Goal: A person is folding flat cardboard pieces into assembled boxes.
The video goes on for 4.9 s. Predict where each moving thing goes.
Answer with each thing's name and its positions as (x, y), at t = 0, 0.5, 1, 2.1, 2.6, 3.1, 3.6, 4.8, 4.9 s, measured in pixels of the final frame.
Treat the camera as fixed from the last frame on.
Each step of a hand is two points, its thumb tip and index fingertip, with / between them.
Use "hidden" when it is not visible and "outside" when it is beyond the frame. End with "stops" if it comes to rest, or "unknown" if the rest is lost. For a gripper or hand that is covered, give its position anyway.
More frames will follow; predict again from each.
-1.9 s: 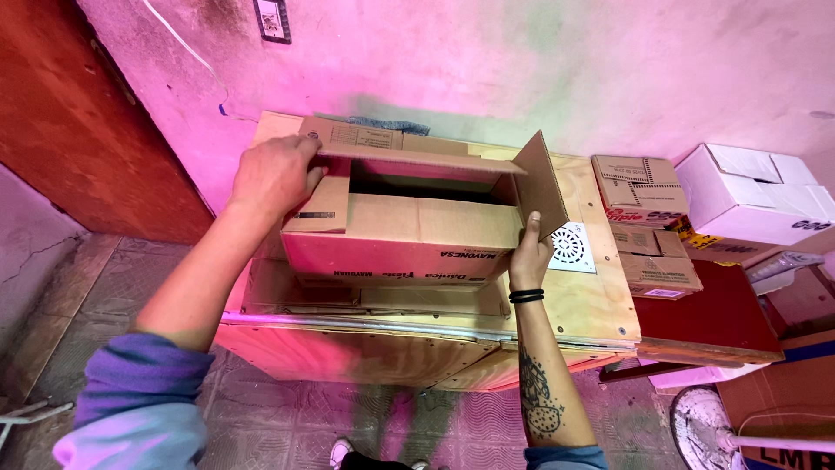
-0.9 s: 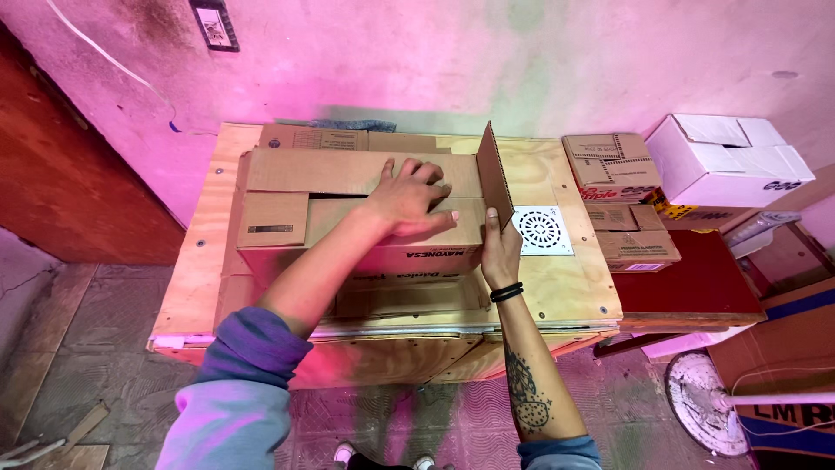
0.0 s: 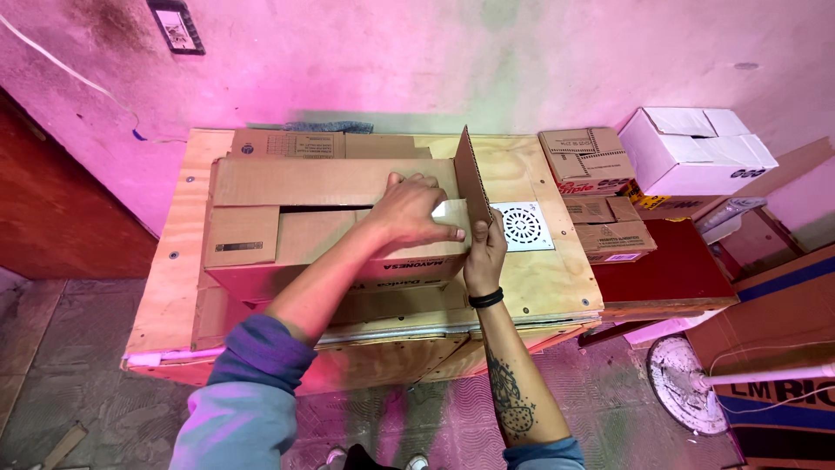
long brown mayonnaise carton: (344, 219) (340, 220) (331, 221) (316, 222) (313, 222) (316, 230) (317, 229) (337, 186) (332, 153)
left hand: (466, 235)/(438, 218) (468, 243)/(451, 220) (468, 244)/(452, 218) (442, 230)/(432, 201) (424, 226)/(420, 210) (427, 245)/(411, 234) (406, 235)/(408, 186) (221, 239)/(190, 196) (228, 256)/(193, 205)
right hand: (480, 218)/(470, 200) (488, 223)/(478, 209) (478, 229)/(464, 199) (453, 213)/(450, 220) (435, 218)/(447, 207) (436, 229)/(446, 221) (436, 225)/(450, 216) (457, 227)/(479, 189) (455, 237)/(476, 194)

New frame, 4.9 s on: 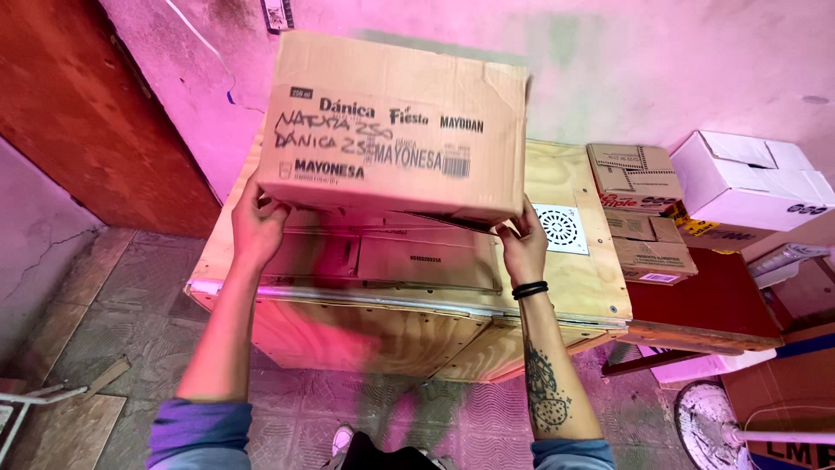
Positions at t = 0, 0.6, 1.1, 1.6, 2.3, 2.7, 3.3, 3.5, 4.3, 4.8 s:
long brown mayonnaise carton: (394, 131) (397, 209) (405, 212) (406, 211) (402, 208) (405, 207) (404, 208) (404, 208) (410, 216) (407, 221)
left hand: (291, 209)/(271, 159) (292, 251)/(296, 246) (283, 238)/(288, 219) (323, 155)/(327, 153) (304, 158)/(320, 137) (317, 165)/(328, 134) (324, 155)/(327, 129) (308, 140)/(324, 131) (337, 191)/(328, 165) (352, 205)/(331, 186)
right hand: (494, 225)/(519, 188) (499, 248)/(498, 230) (513, 252)/(517, 242) (496, 253)/(501, 243) (490, 248)/(500, 226) (489, 247)/(490, 231) (468, 254)/(487, 239) (470, 253)/(490, 240) (470, 253)/(489, 240) (469, 250)/(505, 225)

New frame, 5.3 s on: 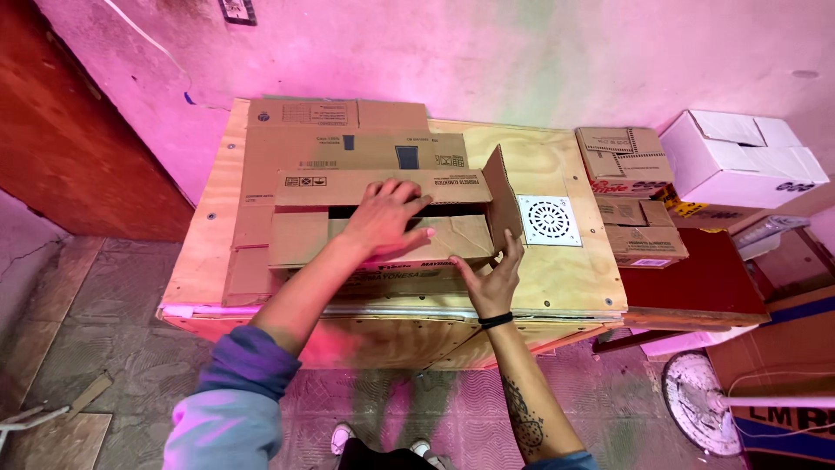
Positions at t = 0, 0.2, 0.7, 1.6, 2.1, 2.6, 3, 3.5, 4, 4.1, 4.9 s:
long brown mayonnaise carton: (386, 222) (385, 224) (379, 224) (381, 221) (380, 222) (375, 221) (373, 220) stops
left hand: (432, 233)/(431, 202) (455, 242)/(445, 212) (462, 243)/(445, 218) (477, 240)/(467, 223) (474, 248)/(468, 235) (473, 244)/(464, 232) (476, 245)/(463, 237) (471, 243)/(458, 237) (454, 241)/(429, 227) (455, 244)/(429, 227) (441, 216)/(427, 195)
right hand: (454, 257)/(511, 230) (455, 257)/(509, 228) (474, 251)/(484, 229) (489, 255)/(488, 237) (482, 253)/(488, 244) (496, 244)/(497, 230) (491, 229)/(485, 235) (469, 224)/(472, 222) (456, 224)/(464, 223) (455, 230)/(461, 226) (451, 219)/(476, 201)

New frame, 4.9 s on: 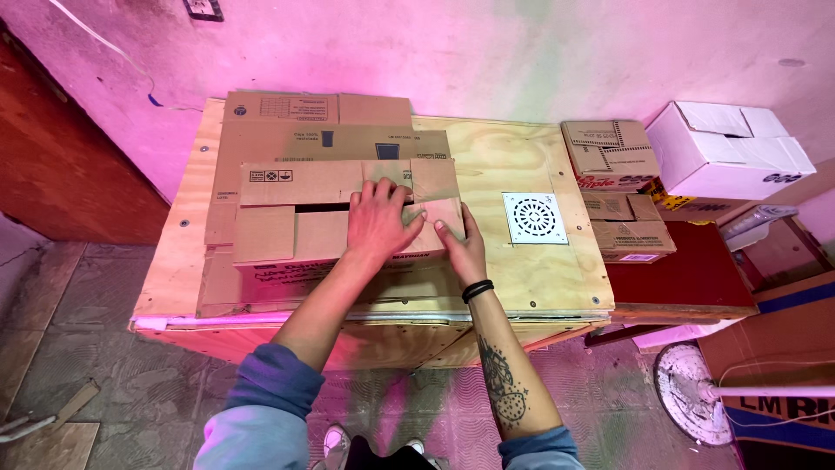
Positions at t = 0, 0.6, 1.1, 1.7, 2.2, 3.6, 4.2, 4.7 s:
long brown mayonnaise carton: (350, 219) (347, 220) (348, 213) (474, 265) (696, 332) (804, 239) (769, 237) (743, 227)
left hand: (423, 218)/(408, 196) (251, 243)/(234, 227) (244, 241)/(233, 217) (359, 290)/(334, 271) (568, 354)/(536, 315) (693, 272)/(668, 246) (674, 269)/(653, 251) (656, 261)/(639, 244)
right hand: (432, 221)/(459, 201) (445, 216)/(462, 203) (453, 216)/(463, 202) (568, 288)/(569, 265) (741, 364)/(747, 349) (807, 276)/(822, 269) (778, 271)/(786, 263) (752, 259)/(763, 250)

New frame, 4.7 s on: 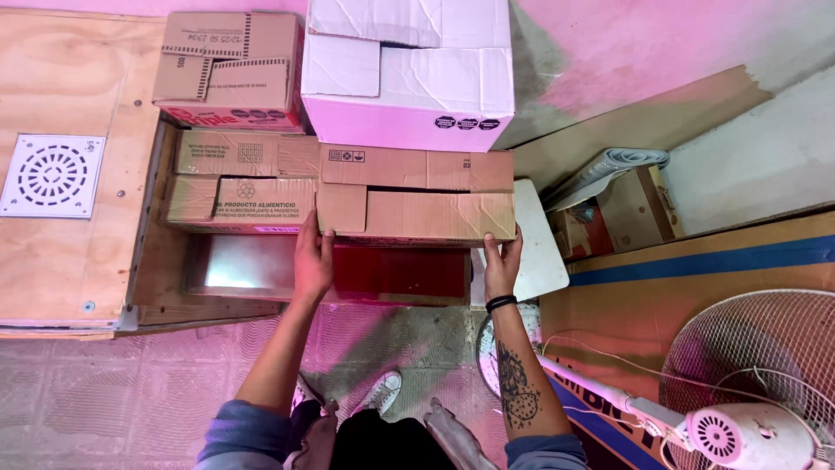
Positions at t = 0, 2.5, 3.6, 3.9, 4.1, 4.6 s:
long brown mayonnaise carton: (416, 196) (372, 209) stops
left hand: (332, 233)/(316, 208) outside outside outside outside outside
right hand: (487, 233)/(517, 220) (123, 396)/(128, 387) outside outside outside outside

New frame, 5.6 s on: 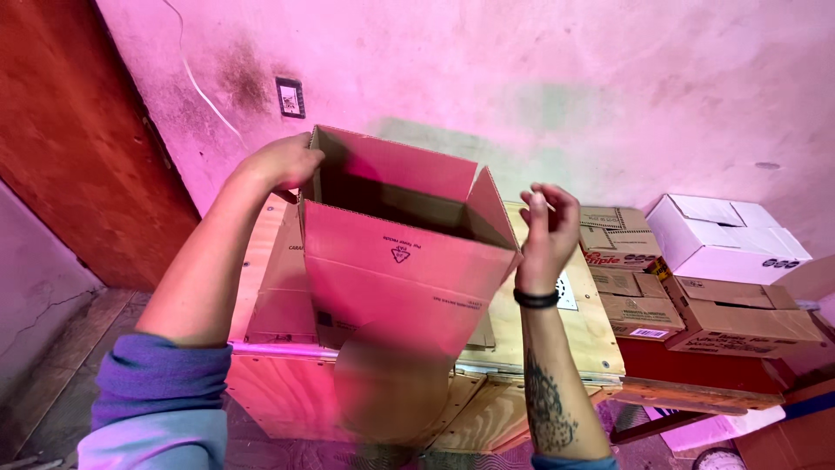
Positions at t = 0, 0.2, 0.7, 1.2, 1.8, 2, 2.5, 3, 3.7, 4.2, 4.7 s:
brown carton with blue cup print: (402, 248) (377, 275) (374, 274) (379, 233) (389, 235) (387, 236) (394, 235) (386, 243) (390, 244) (381, 245) (379, 247)
left hand: (325, 158)/(310, 146) (324, 163)/(318, 144) (292, 160)/(293, 159) (282, 117)/(284, 126) (312, 157)/(300, 126) (313, 158)/(301, 123) (309, 149)/(317, 139) (317, 161)/(334, 133) (359, 198)/(332, 134) (385, 198)/(371, 199) (441, 237)/(433, 223)
right hand: (531, 195)/(535, 189) (496, 271)/(479, 262) (431, 378)/(421, 274) (484, 218)/(495, 185) (470, 223)/(468, 215) (466, 228)/(466, 215) (429, 252)/(428, 230) (409, 269)/(420, 246) (411, 262)/(420, 238) (405, 255)/(412, 239) (466, 241)/(468, 236)

